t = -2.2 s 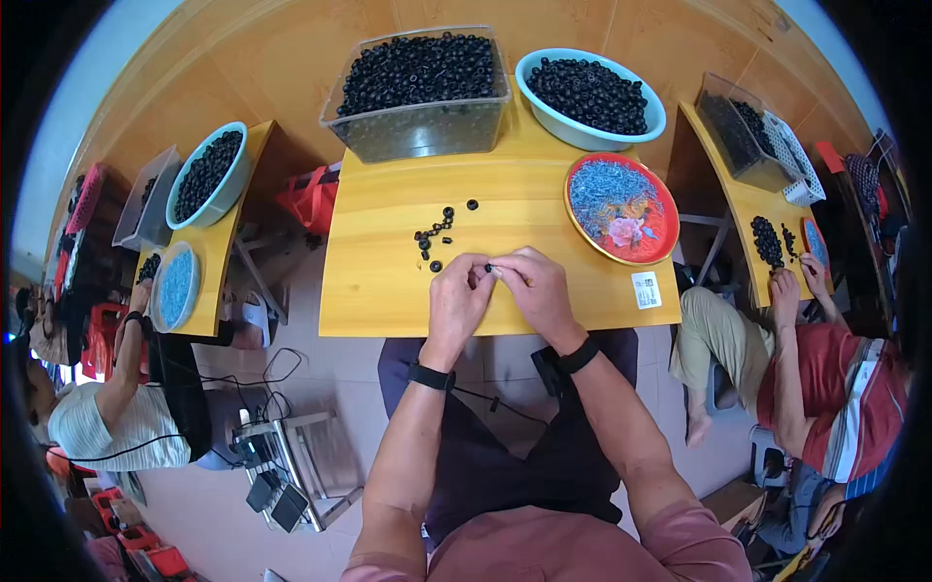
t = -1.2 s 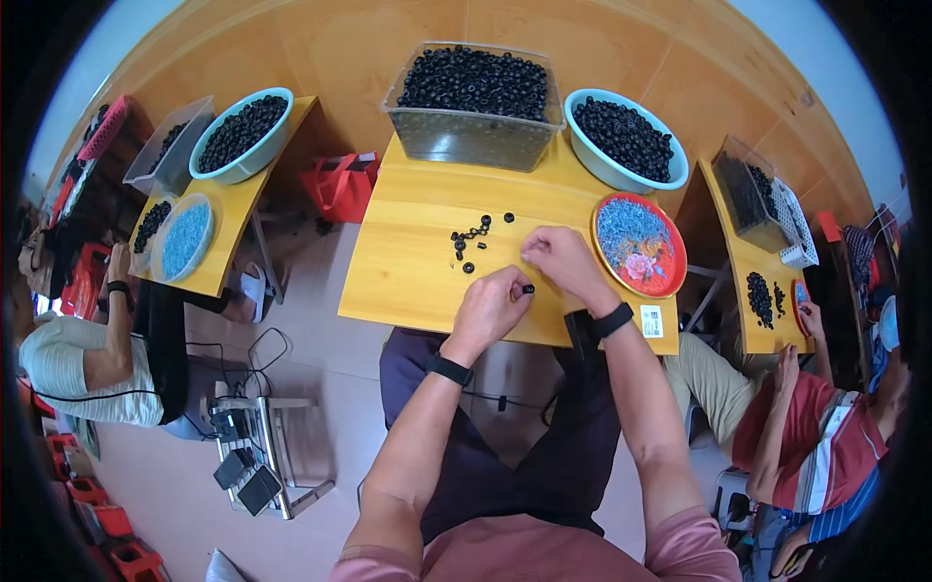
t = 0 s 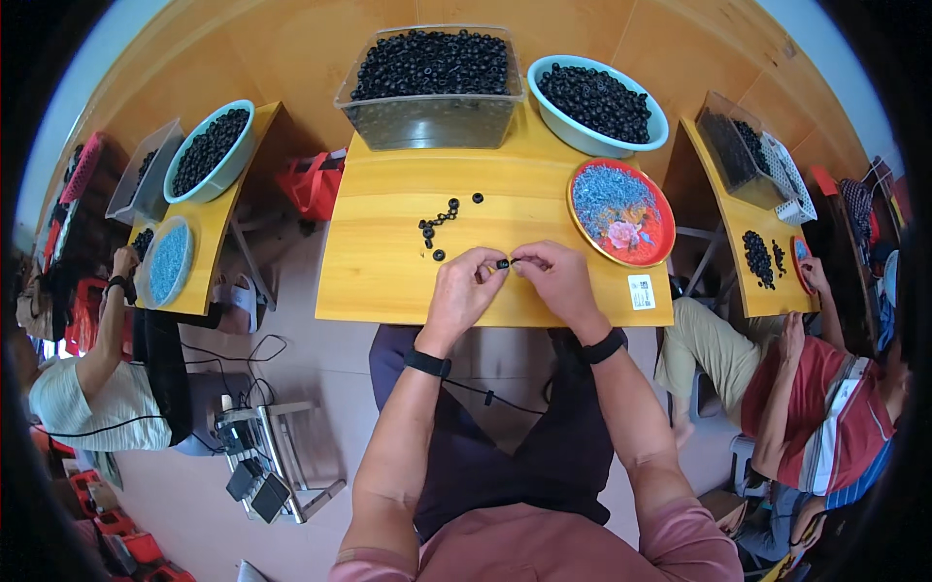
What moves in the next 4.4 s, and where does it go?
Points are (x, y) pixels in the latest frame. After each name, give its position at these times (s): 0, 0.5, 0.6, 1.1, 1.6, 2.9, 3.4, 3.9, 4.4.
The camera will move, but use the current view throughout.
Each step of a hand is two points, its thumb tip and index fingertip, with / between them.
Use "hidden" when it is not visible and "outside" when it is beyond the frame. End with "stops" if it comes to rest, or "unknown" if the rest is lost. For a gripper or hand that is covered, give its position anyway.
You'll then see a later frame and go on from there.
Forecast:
left hand: (504, 271)/(500, 260) (504, 269)/(498, 259) (505, 270)/(498, 261) (503, 270)/(498, 264) (499, 265)/(493, 264) (498, 280)/(493, 264) (491, 283)/(484, 272) (494, 280)/(481, 272) (505, 279)/(494, 274)
right hand: (522, 265)/(518, 253) (517, 266)/(514, 258) (519, 266)/(514, 257) (520, 257)/(512, 253) (509, 264)/(501, 258) (493, 269)/(504, 271) (490, 271)/(500, 273) (491, 271)/(500, 269) (589, 155)/(593, 135)

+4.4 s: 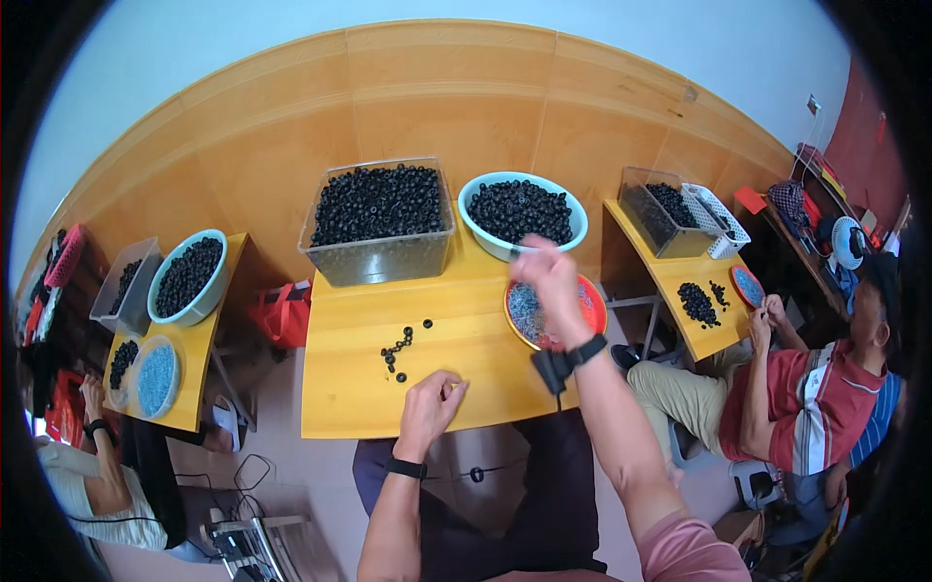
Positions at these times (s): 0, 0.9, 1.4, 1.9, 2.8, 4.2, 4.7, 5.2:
black plastic wheel: (427, 323) (438, 332) (457, 372) (456, 372) stops
right hand: (519, 266)/(522, 246) (449, 328)/(451, 326) (462, 372)/(459, 375) (558, 321)/(561, 324) (494, 356)/(489, 347) (464, 368)/(464, 366) (461, 374)/(462, 370) (453, 338)/(457, 336)

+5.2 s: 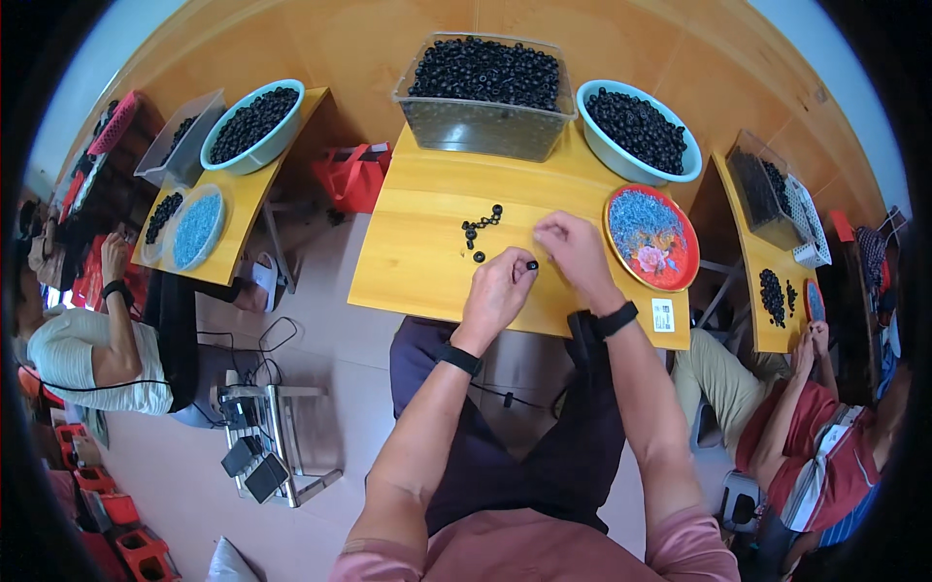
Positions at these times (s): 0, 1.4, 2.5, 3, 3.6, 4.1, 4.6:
black plastic wheel: (532, 265) (529, 268) (531, 269) (527, 265) (531, 269) (522, 281) (517, 278)
small black bushing: (492, 221) (546, 266) (540, 266) hidden hidden hidden hidden
right hand: (537, 234)/(541, 233) (546, 274)/(546, 263) (548, 262)/(542, 260) (540, 266)/(533, 260) (542, 268)/(539, 260) (531, 276)/(534, 278) (527, 278)/(532, 278)

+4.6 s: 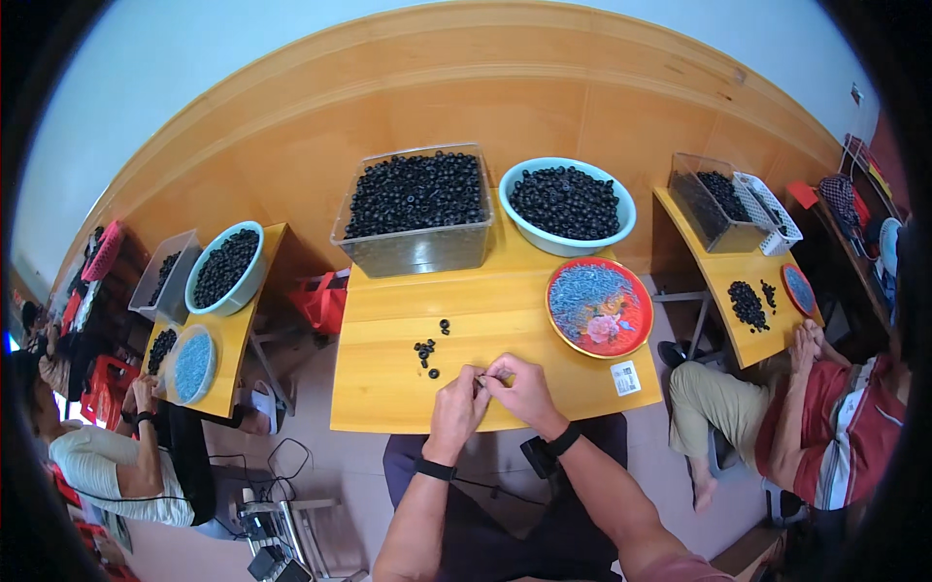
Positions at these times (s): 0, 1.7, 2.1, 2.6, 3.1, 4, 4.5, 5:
black plastic wheel: (444, 323) (444, 323) (461, 343) hidden hidden (487, 366) stops
small black bushing: (446, 332) (446, 332) (453, 349) (462, 351) stops
right hand: (488, 377)/(493, 376) (465, 323)/(454, 317) (477, 341)/(464, 339) (493, 364)/(495, 357) (487, 367)/(491, 358) (597, 312)/(593, 303) (617, 318)/(610, 315) (608, 336)/(605, 337)

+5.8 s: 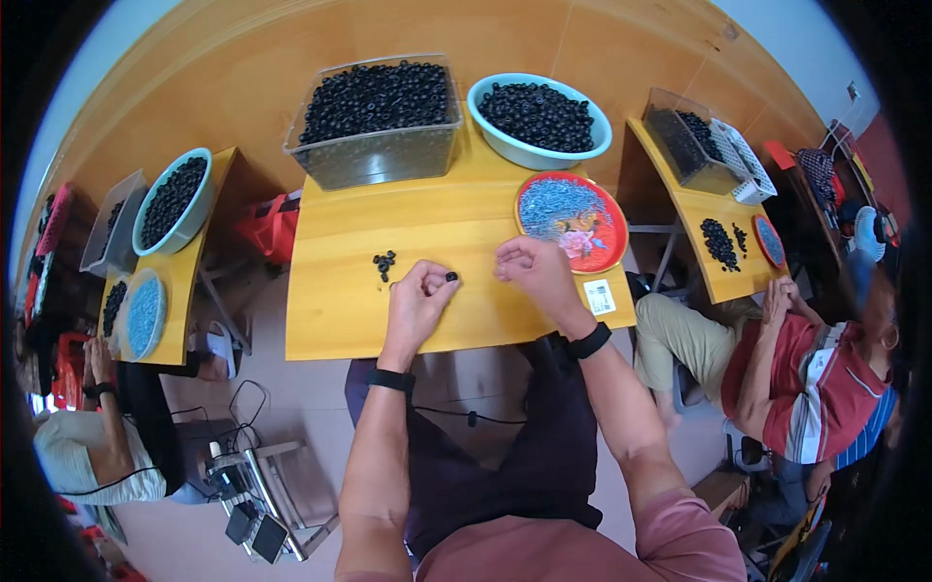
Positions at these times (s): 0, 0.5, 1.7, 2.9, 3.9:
right hand: (502, 263)/(499, 255) (458, 280)/(457, 272) (453, 290)/(457, 281) (464, 276)/(462, 270) (466, 281)/(464, 277)

